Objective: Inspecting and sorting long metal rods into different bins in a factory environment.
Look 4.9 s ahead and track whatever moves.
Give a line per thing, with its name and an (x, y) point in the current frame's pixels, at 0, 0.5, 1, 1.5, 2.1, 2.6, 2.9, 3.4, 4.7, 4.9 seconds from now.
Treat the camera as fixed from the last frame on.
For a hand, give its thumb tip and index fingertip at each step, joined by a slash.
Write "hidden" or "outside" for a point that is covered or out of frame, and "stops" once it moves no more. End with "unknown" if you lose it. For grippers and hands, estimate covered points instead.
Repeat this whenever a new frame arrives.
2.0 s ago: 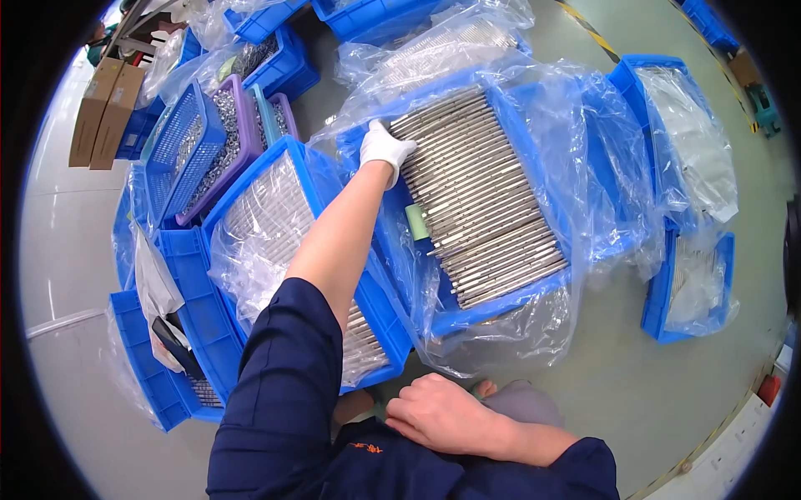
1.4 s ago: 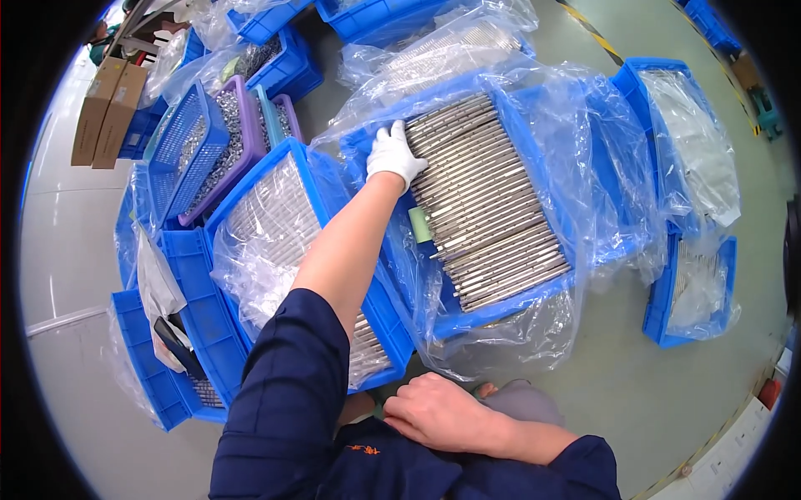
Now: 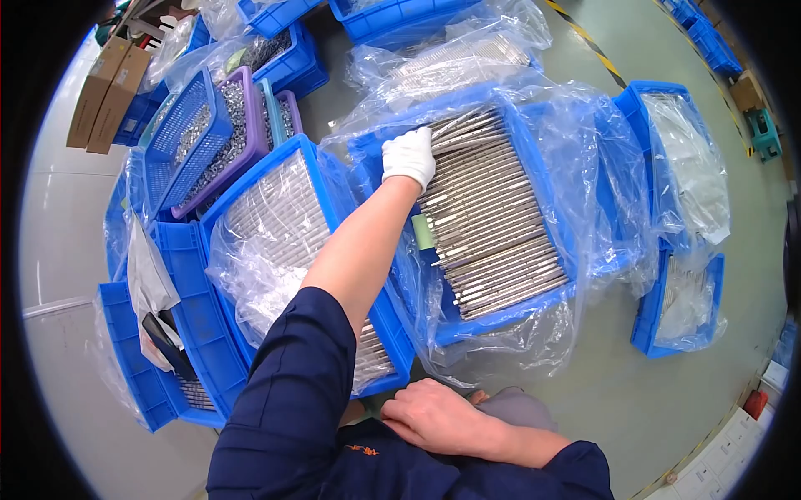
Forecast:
bundle of long metal rods: (458, 131) (458, 131) (462, 138) (470, 297) outside (341, 412) (349, 400) (343, 394) (325, 407) (323, 419)
left hand: (423, 150)/(422, 138) (430, 148)/(429, 140) (446, 165)/(440, 155) (399, 382)/(404, 345) outside (331, 493)/(338, 479) (328, 472)/(341, 457) (325, 467)/(339, 455) (334, 464)/(341, 450) (325, 472)/(334, 455)
right hand: (389, 424)/(396, 417) (390, 424)/(395, 417) (370, 452)/(380, 447) (421, 416)/(433, 387) outside (425, 479)/(405, 459) (379, 434)/(367, 420) (396, 439)/(393, 416) (430, 483)/(435, 460) (422, 490)/(414, 476)

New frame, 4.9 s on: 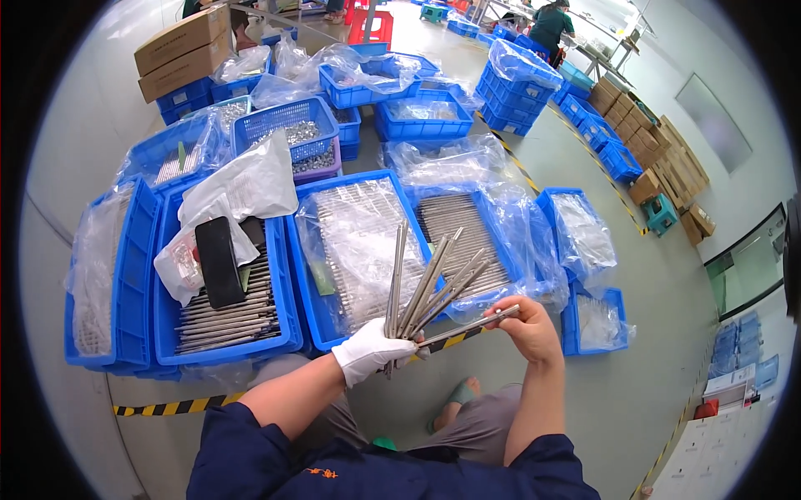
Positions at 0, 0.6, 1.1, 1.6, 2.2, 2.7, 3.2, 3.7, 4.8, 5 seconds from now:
bundle of long metal rods: (417, 302) (405, 291) (402, 288) (389, 282) (405, 304) (396, 299) (397, 301) (396, 296) (386, 295) (393, 304)
left hand: (418, 349)/(420, 338) (417, 337)/(421, 328) (412, 334)/(417, 322) (396, 321)/(401, 309) (409, 352)/(410, 341) (411, 335)/(411, 323) (415, 336)/(418, 324) (403, 334)/(408, 320) (400, 322)/(396, 323) (407, 332)/(403, 324)
right hand: (501, 319)/(496, 303) (435, 323)/(432, 311) (446, 323)/(436, 328) (408, 424)/(402, 421) (504, 296)/(494, 288) (419, 325)/(415, 313) (414, 343)/(406, 349) (388, 409)/(379, 407) (446, 332)/(434, 323) (461, 311)/(451, 300)

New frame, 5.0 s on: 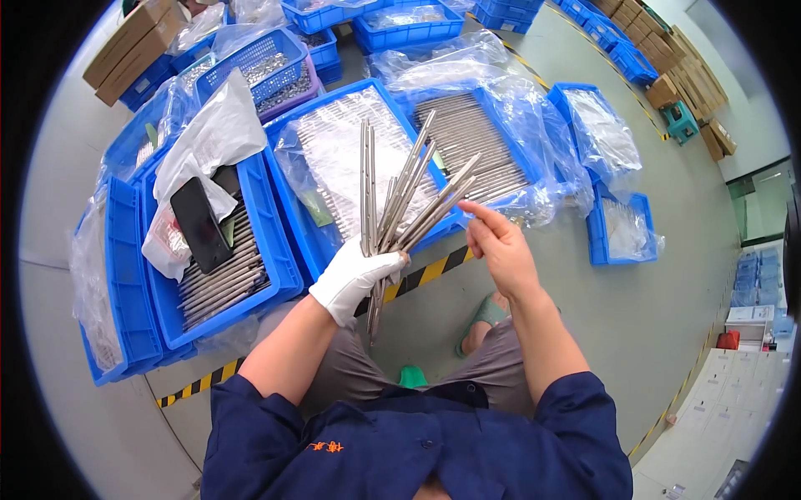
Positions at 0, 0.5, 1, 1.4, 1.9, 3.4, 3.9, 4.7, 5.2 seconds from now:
bundle of long metal rods: (387, 225) (395, 239) (400, 237) (401, 234) (393, 225) (399, 249) (392, 235) (377, 230) (401, 250)
left hand: (407, 257)/(402, 247) (416, 275)/(412, 258) (419, 277)/(417, 259) (419, 272)/(422, 260) (413, 264)/(415, 253) (416, 283)/(417, 275) (421, 263)/(421, 253) (399, 253)/(403, 234) (424, 273)/(422, 272)
right hand: (470, 223)/(458, 210) (488, 211)/(480, 189) (486, 207)/(477, 189) (430, 262)/(423, 250) (438, 238)/(431, 237) (489, 215)/(481, 207) (428, 255)/(420, 250) (436, 286)/(431, 283) (493, 216)/(485, 205)

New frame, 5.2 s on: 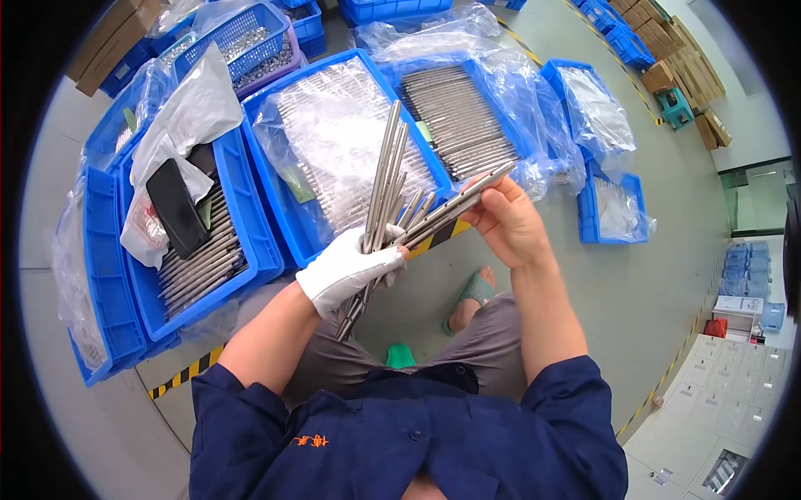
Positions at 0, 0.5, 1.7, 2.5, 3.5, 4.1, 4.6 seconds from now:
bundle of long metal rods: (386, 227) (384, 225) (346, 201) (396, 242) (390, 240) (382, 239) (365, 225)
left hand: (411, 251)/(408, 250) (414, 247)/(411, 246) (380, 230)/(381, 205) (410, 278)/(419, 267) (407, 278)/(416, 266) (411, 265)/(418, 241) (401, 240)/(406, 215)
right hand: (485, 191)/(477, 179) (423, 233)/(421, 218) (395, 350)/(386, 344) (538, 184)/(520, 168) (522, 193)/(509, 176) (443, 210)/(436, 197) (409, 256)/(394, 269)

